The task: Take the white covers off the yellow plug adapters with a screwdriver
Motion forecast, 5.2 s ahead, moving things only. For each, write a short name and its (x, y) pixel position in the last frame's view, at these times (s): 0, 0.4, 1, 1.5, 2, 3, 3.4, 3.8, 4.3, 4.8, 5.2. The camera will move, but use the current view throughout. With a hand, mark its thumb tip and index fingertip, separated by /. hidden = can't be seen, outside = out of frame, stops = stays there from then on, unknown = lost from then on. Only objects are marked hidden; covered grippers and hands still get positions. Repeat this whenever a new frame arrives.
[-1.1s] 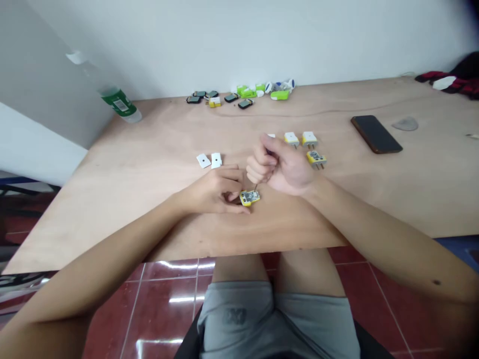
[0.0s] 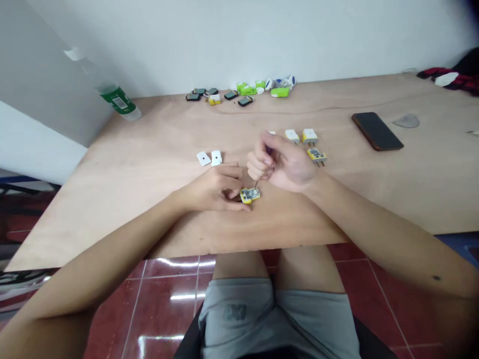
right hand: (263, 115)/(272, 162) (260, 118)/(272, 163) (260, 142)/(273, 179) (258, 143)/(265, 181) (260, 161)/(261, 159) (253, 154)/(247, 156) (266, 164)/(261, 173) (258, 169)/(261, 172) (259, 181)/(257, 183) (260, 174)/(264, 180) (262, 177)/(259, 179)

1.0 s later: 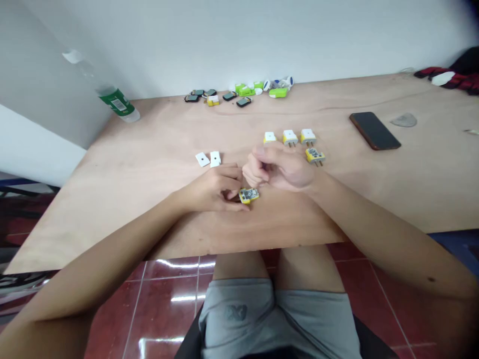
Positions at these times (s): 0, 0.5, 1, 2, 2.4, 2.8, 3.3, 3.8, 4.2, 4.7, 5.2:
purple-handled screwdriver: (262, 170) (262, 169) (259, 171) (256, 168) (260, 174) (265, 177) (261, 176) (261, 176) (267, 172) (273, 177) (264, 179)
right hand: (258, 143)/(271, 179) (256, 143)/(264, 182) (258, 162)/(259, 160) (252, 155)/(246, 157) (264, 165)/(259, 174) (256, 170)/(260, 172) (258, 181)/(256, 183) (259, 175)/(263, 180) (261, 177)/(257, 179) (276, 180)/(282, 189) (255, 179)/(272, 185)

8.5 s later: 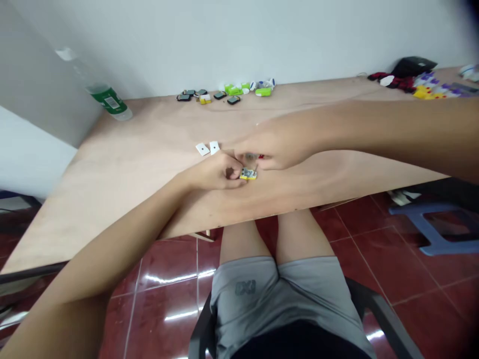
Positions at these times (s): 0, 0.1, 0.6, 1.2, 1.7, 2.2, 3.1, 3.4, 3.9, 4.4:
purple-handled screwdriver: (260, 158) (259, 160) (269, 145) (262, 173) (263, 167) (241, 147) (251, 159) stops
left hand: (248, 184)/(226, 180) (248, 183)/(226, 180) (247, 183)/(239, 178) (244, 181)/(239, 178) (244, 182)/(238, 179) (238, 157)/(232, 153) (236, 161)/(232, 163) (238, 163)/(234, 165) (237, 165)/(236, 163) (230, 153)/(231, 156)
right hand: (252, 161)/(251, 165) (255, 164)/(253, 167) (263, 158)/(262, 161) (256, 179)/(252, 179) (255, 171)/(253, 174) (241, 150)/(236, 158) (239, 162)/(237, 162) (237, 162)/(239, 164) (237, 161)/(240, 166) (242, 156)/(239, 163)

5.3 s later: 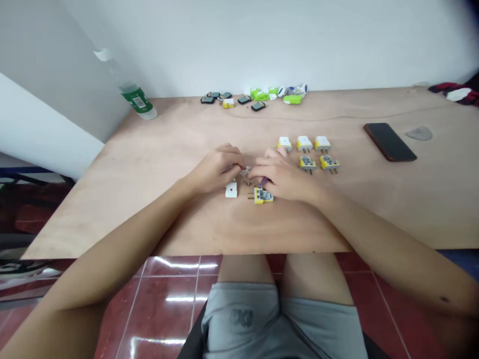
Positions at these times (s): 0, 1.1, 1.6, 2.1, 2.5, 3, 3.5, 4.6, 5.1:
purple-handled screwdriver: (265, 182) (272, 180) (279, 179) (283, 220) (296, 190) (282, 151) (298, 142) (299, 212) (357, 187)
yellow plug adapter: (263, 195) (263, 195) (263, 195) (262, 200) (268, 173) (268, 146) stops
yellow plug adapter: (284, 146) (284, 146) (284, 146) (284, 146) (284, 146) (283, 145) (282, 145) (283, 203) (293, 210)
white adapter cover: (284, 142) (284, 142) (284, 142) (284, 142) (284, 142) (284, 140) (283, 138) (287, 199) (296, 205)
left hand: (239, 165)/(245, 174) (230, 169)/(245, 176) (231, 169)/(244, 176) (233, 166)/(242, 173) (226, 160)/(235, 164) (223, 159)/(236, 158) (221, 151)/(232, 152) (219, 153)/(221, 152) (300, 220)/(303, 202)
right hand: (261, 177)/(251, 183) (259, 180)/(255, 187) (260, 175)/(263, 187) (269, 210)/(255, 213) (276, 179)/(263, 179) (275, 150)/(264, 147) (283, 145)/(279, 138) (284, 207)/(287, 204) (335, 177)/(320, 188)

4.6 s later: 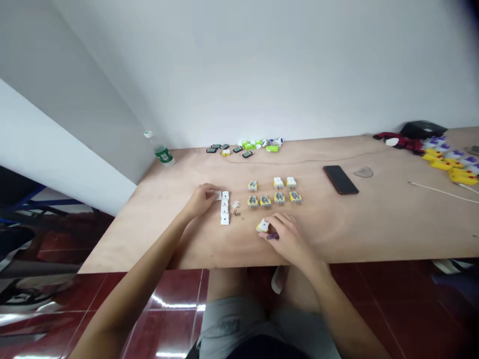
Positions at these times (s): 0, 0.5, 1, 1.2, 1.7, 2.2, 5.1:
purple-handled screwdriver: (273, 235) (298, 217) (276, 216) (273, 218) (259, 221) (257, 220) (262, 226)
left hand: (218, 192)/(220, 190) (272, 241)/(274, 228) (261, 237)/(263, 225) (261, 237)/(260, 225) (261, 236)/(252, 233) (260, 236)/(248, 241) (264, 235)/(259, 236)
right hand: (263, 232)/(265, 229) (284, 211)/(280, 218) (292, 197)/(280, 220) (281, 201)/(275, 224) (255, 205)/(267, 229) (249, 194)/(262, 215) (260, 220)/(263, 226)

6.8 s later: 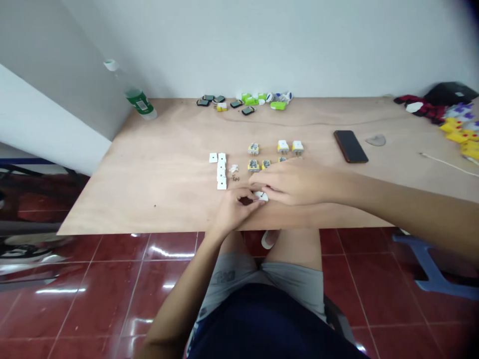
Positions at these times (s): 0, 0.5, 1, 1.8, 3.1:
purple-handled screwdriver: (266, 189) (267, 191) (267, 192) (268, 190) (279, 193)
left hand: (264, 200)/(261, 203) (264, 200)/(260, 203) (264, 201)/(259, 202) (262, 200)/(254, 202) (260, 203)/(257, 190)

